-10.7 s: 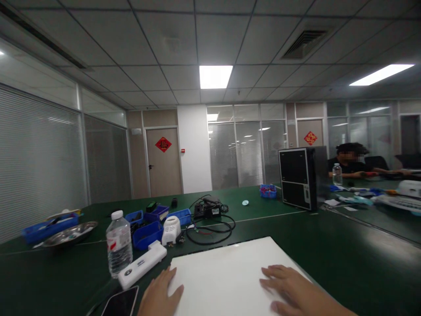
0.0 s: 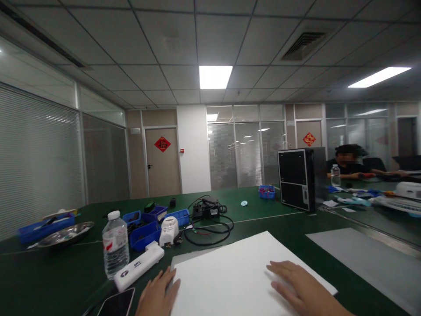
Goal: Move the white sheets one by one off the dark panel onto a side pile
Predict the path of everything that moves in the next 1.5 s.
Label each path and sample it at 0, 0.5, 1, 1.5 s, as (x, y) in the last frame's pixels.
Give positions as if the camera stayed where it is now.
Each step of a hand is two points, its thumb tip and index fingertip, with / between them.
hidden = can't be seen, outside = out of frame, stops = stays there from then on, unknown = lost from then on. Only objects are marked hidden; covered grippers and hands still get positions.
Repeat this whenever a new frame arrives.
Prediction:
left hand: (175, 283)/(175, 271) (171, 293)/(174, 271) (173, 284)/(176, 272) (171, 285)/(175, 272)
right hand: (275, 284)/(268, 270) (275, 287)/(268, 272) (336, 262)/(338, 271) unknown

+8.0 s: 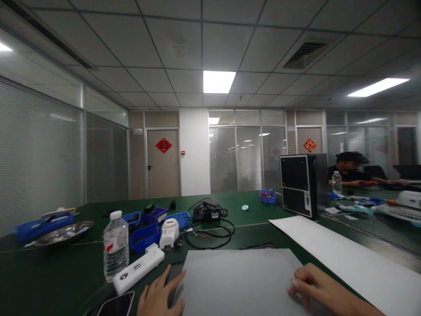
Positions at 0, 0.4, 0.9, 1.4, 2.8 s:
white sheet: (349, 256) (353, 257) (318, 251) (244, 281) (222, 286)
left hand: (176, 303)/(181, 274) (180, 300)/(183, 291) (183, 310)/(185, 299) (177, 285)/(183, 272) (177, 285)/(183, 276)

